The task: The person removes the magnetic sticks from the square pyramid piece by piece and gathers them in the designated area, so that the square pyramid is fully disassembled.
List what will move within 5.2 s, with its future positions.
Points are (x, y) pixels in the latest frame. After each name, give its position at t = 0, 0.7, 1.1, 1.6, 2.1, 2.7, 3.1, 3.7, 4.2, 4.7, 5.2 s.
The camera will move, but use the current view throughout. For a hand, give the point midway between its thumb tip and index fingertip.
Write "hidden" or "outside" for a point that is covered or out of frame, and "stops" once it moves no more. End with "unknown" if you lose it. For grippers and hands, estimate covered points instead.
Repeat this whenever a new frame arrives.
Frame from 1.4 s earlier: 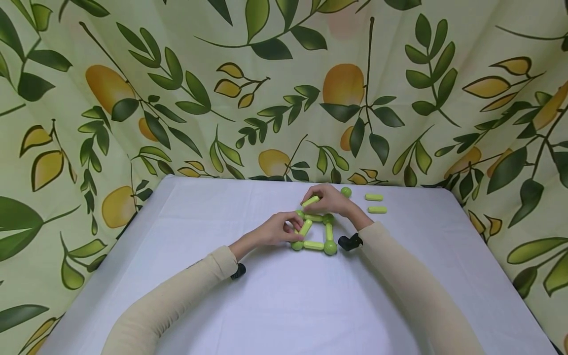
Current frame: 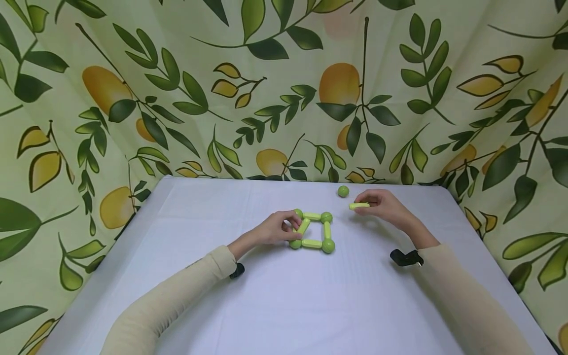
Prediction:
lime green magnetic stick: (359, 205) (384, 206) (397, 202) stops
right hand: (358, 208) (386, 208) (400, 204) (400, 198) (398, 199) (400, 199) (406, 200) (401, 196) (368, 209) (341, 221) (319, 226)

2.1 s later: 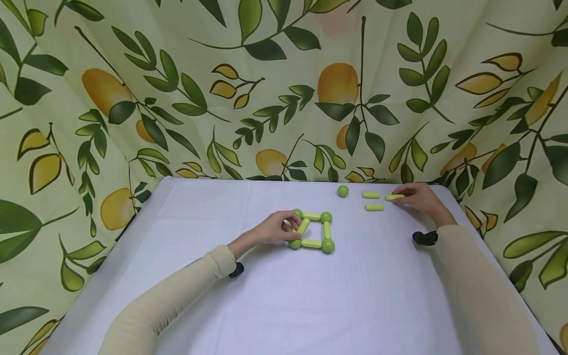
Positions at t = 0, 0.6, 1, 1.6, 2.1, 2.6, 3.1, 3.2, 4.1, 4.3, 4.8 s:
left hand: (303, 234) (303, 234) (303, 234) (303, 233) (303, 234) (301, 236) (296, 242) stops
right hand: (398, 198) (400, 199) (406, 199) (400, 195) (368, 209) (340, 221) (319, 226) (316, 226) (306, 231) stops

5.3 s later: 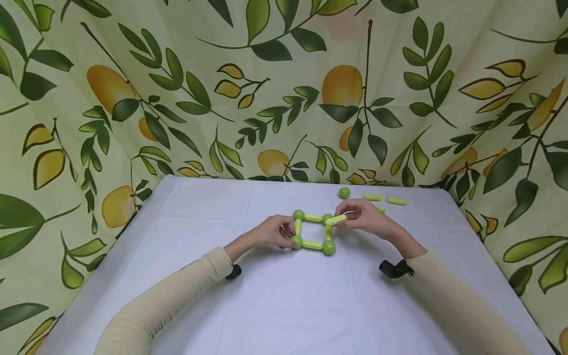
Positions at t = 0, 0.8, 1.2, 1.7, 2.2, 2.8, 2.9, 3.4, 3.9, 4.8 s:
lime green magnetic stick: (335, 220) (381, 218) (397, 216) stops
right hand: (340, 223) (386, 220) (403, 219) (411, 216) (406, 214) (409, 216) (410, 216) (420, 214) (401, 211) (343, 228)

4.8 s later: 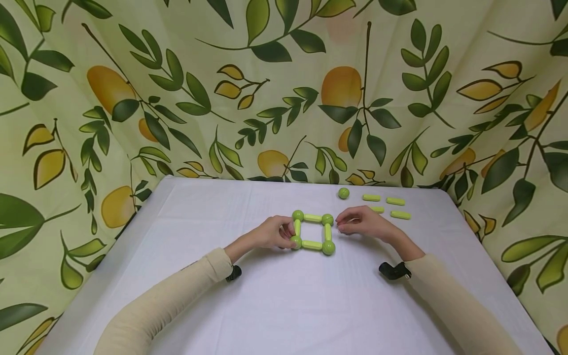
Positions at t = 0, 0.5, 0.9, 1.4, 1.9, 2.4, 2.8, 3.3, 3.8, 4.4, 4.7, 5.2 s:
lime green magnetic stick: (328, 233) (330, 230) (331, 229) (330, 229) (328, 229) (329, 228) (330, 229) (330, 228) (332, 228) (348, 224) (361, 223) (377, 225)
left hand: (296, 244) (301, 244) (305, 233) (318, 217) (325, 217) (330, 216) stops
right hand: (342, 228) (339, 227) (338, 228) (334, 230) (333, 231) (333, 231) (334, 231) (334, 232) (335, 232) (352, 228) (365, 227) (379, 229)

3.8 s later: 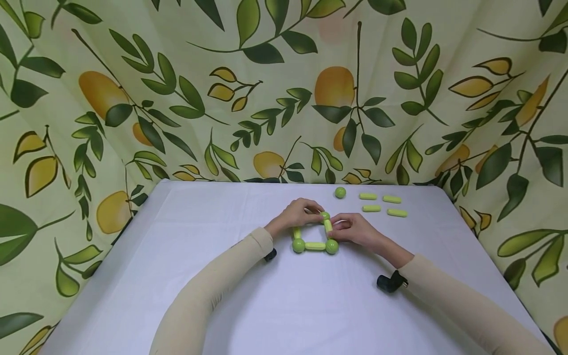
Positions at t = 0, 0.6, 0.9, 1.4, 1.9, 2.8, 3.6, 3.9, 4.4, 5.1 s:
lime green magnetic stick: (328, 228) (344, 223) (357, 222) (373, 224) stops
right hand: (331, 232) (349, 227) (361, 226) (376, 227) (380, 227) (382, 228) (366, 215) (347, 217) (323, 222) (322, 225)

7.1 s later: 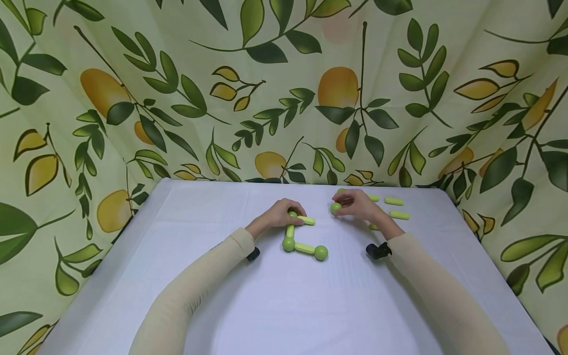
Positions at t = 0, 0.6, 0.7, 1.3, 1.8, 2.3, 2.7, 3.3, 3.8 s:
lime green magnetic stick: (306, 221) (306, 221) (306, 221) (303, 222) (303, 223) (306, 225) (323, 219) (357, 218) (392, 221)
left hand: (307, 222) (306, 220) (305, 218) (298, 218) stops
right hand: (338, 207) (332, 199) (327, 202) (310, 221) (305, 225) (308, 227) (325, 222) (360, 221) (395, 224)

